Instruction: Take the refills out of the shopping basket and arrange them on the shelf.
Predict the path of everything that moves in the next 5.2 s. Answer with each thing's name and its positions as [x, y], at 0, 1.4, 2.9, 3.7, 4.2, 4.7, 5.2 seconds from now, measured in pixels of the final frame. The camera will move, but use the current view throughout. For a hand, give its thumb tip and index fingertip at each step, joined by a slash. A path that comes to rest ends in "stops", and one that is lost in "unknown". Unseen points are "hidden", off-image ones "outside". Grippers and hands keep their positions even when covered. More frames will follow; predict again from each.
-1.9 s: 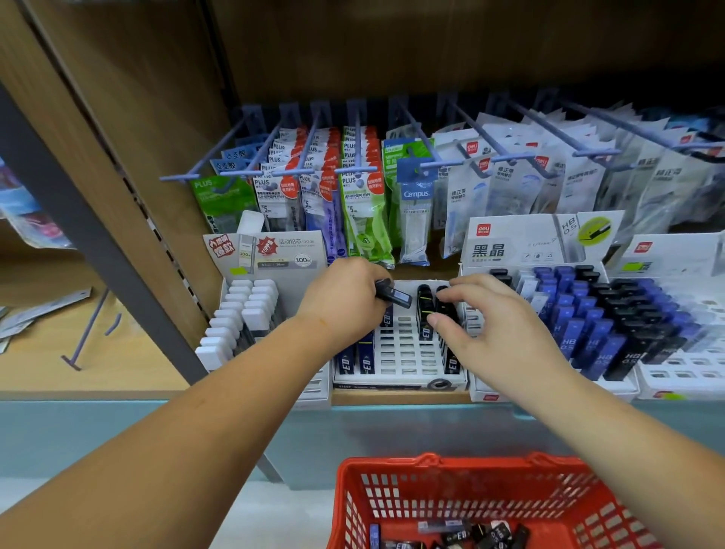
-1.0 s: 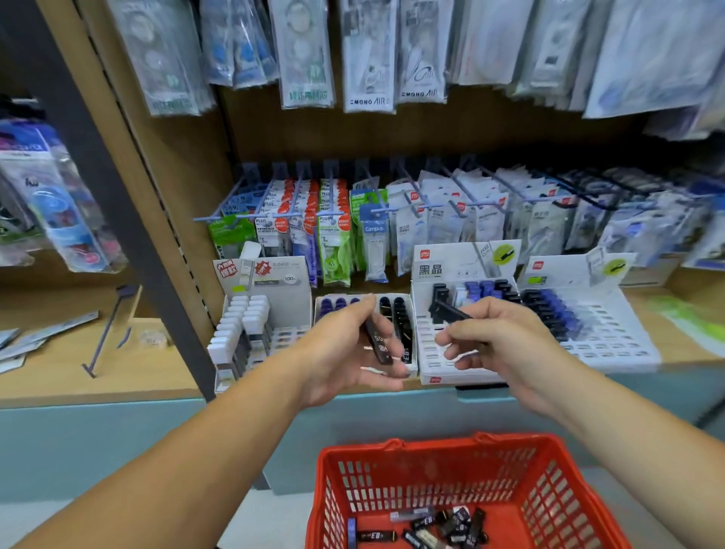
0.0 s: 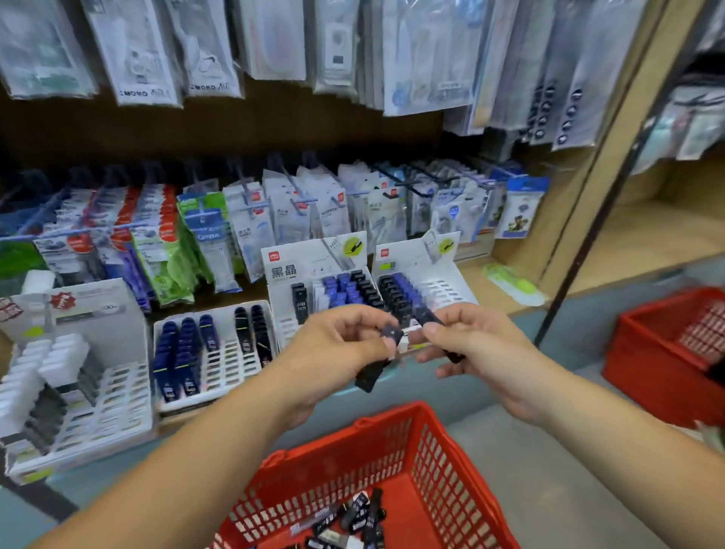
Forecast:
black HB lead refill case: [435, 332] [429, 306] [427, 270] [431, 271] [442, 256] [429, 268] [434, 273]
black HB lead refill case: [376, 360] [410, 317] [395, 289] [397, 295] hidden hidden hidden
white slotted refill display tray: [425, 283] [425, 283] [425, 283] [425, 283] [425, 283] [433, 302] [427, 304]
left hand: [391, 344]/[395, 330] [408, 309]/[410, 302] [405, 293]/[396, 276] [405, 297]/[395, 284] [435, 263]/[425, 262] [421, 261]/[425, 261] [419, 262]/[426, 271]
right hand: [422, 330]/[428, 329] [433, 301]/[438, 292] [431, 268]/[425, 262] [435, 269]/[434, 260] [449, 254]/[453, 246] [442, 274]/[448, 267] [444, 291]/[462, 263]

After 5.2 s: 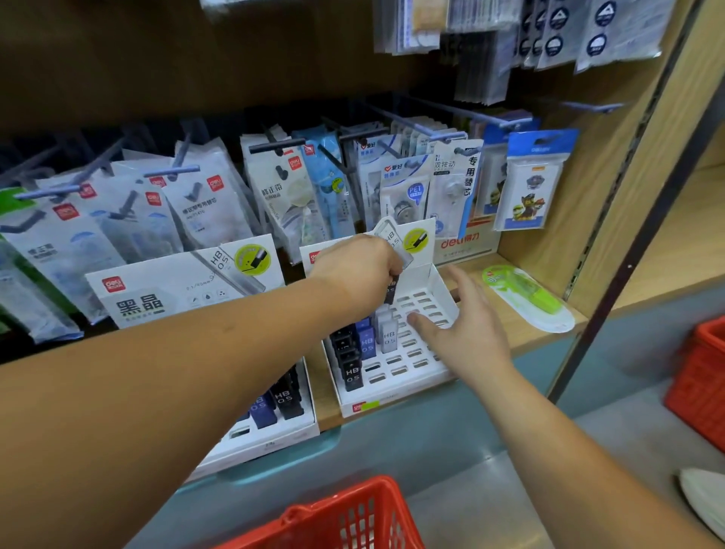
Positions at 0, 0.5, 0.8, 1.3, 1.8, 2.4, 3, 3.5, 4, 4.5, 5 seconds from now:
black HB lead refill case: [391, 292] [384, 296] [362, 307] hidden hidden hidden hidden hidden hidden hidden hidden
white slotted refill display tray: [391, 334] [389, 329] [383, 321] stops
left hand: [371, 275]/[378, 289] [385, 280]/[385, 276] [301, 362]/[315, 343] outside outside outside outside outside outside outside outside
right hand: [413, 315]/[442, 271] [409, 318]/[435, 285] [358, 342]/[375, 325] outside outside outside outside outside outside outside outside

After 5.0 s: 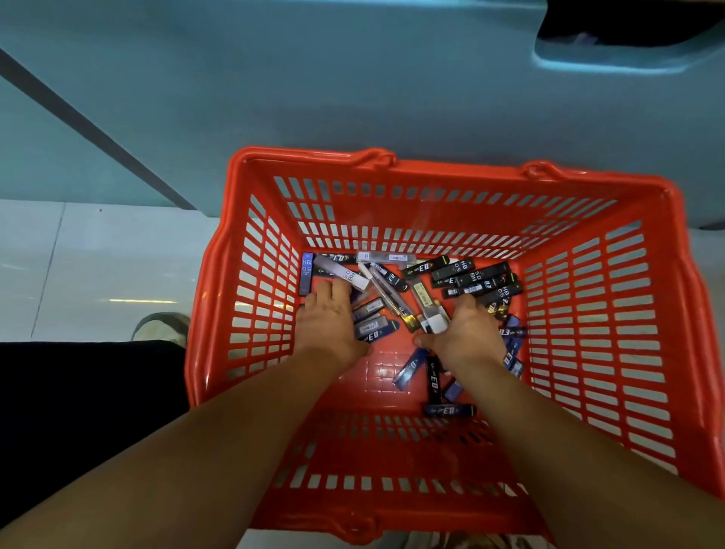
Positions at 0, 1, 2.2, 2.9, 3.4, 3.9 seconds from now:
bunch of blue lead refill cases: [369, 317] [369, 318] [361, 322] [371, 160] hidden hidden
left hand: [374, 351]/[349, 292] [356, 354]/[352, 305] [374, 335]/[360, 328] [402, 261]/[399, 243] unknown
right hand: [412, 339]/[452, 310] [430, 319]/[444, 308] [420, 323]/[440, 327] [534, 223]/[579, 259] unknown

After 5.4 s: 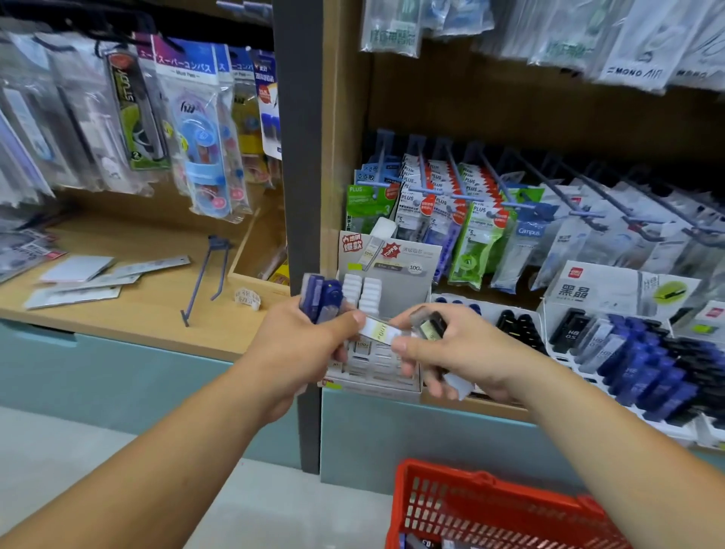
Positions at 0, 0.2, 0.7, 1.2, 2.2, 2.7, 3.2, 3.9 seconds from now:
bunch of blue lead refill cases: [321, 300] [318, 312] [314, 335] [306, 338] [294, 334] [306, 340] [303, 350] [298, 337]
white-capped lead refill case: [382, 333] [391, 329] [383, 324] [364, 330] [362, 332] [362, 332] hidden hidden
white-capped lead refill case: [429, 331] [450, 315] [424, 307] [385, 320] [361, 337] [385, 339] [365, 345] [362, 351]
black HB lead refill case: [438, 323] [461, 313] [435, 305] [397, 326] [433, 326] [422, 323] [385, 329] [410, 320]
left hand: [359, 313]/[355, 314] [356, 328]/[353, 320] [349, 356]/[336, 350] [338, 359]/[328, 356] [330, 335]/[328, 351] [338, 362]/[329, 367] [341, 367]/[331, 361] [341, 361]/[327, 354]
right hand: [392, 342]/[392, 330] [415, 320]/[414, 310] [393, 307]/[399, 299] [370, 326]/[364, 311] [384, 368]/[373, 327] [385, 325]/[393, 331] [358, 336]/[370, 334] [376, 338]/[383, 319]

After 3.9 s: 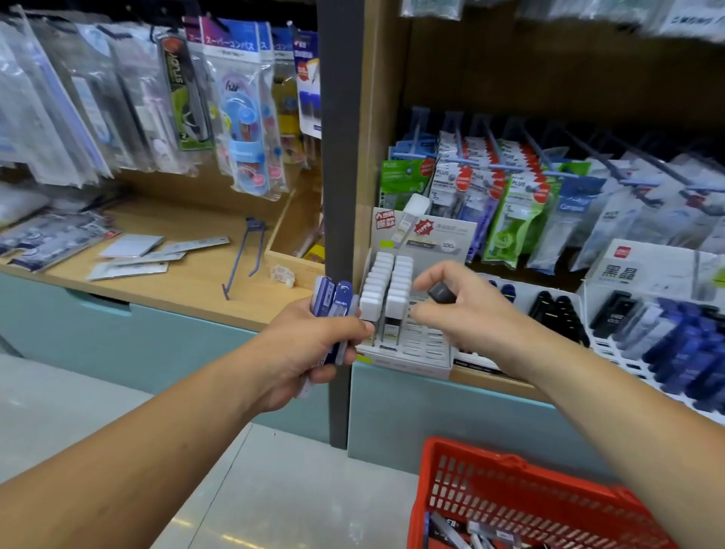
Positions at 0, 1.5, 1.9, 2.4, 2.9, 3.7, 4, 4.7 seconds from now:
bunch of blue lead refill cases: [332, 306] [706, 348] outside outside outside outside outside outside
black HB lead refill case: [442, 293] outside outside outside outside outside stops
left hand: [373, 330]/[359, 324] outside outside outside outside outside outside outside
right hand: [408, 310]/[415, 292] outside outside outside outside outside outside outside

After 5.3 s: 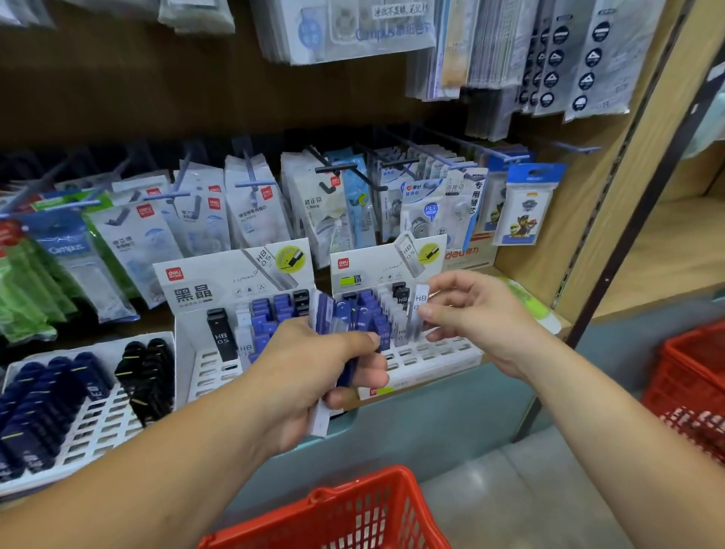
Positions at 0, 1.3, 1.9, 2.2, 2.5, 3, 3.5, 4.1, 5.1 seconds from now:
bunch of blue lead refill cases: [338, 323] [296, 354] [210, 346] [163, 373] [145, 394] [150, 399] [160, 400] [155, 408] [155, 407]
clear lead refill case: [321, 408] [328, 420] [296, 394] [266, 364] [272, 316] [239, 351] [241, 352] [243, 353] [204, 377]
left hand: [373, 345]/[370, 345] [342, 345]/[348, 353] [256, 330]/[250, 338] [206, 369]/[213, 379] [185, 393]/[185, 398] [180, 416]/[169, 415] [187, 419]/[189, 410] [181, 416]/[181, 419] [177, 417]/[176, 416]
right hand: [422, 313]/[424, 296] [349, 350]/[385, 362] [311, 430]/[312, 415] [252, 370]/[259, 368] [269, 304]/[252, 294] [234, 337]/[226, 323] [233, 344]/[229, 341] [230, 332]/[231, 329] [147, 365]/[149, 360]

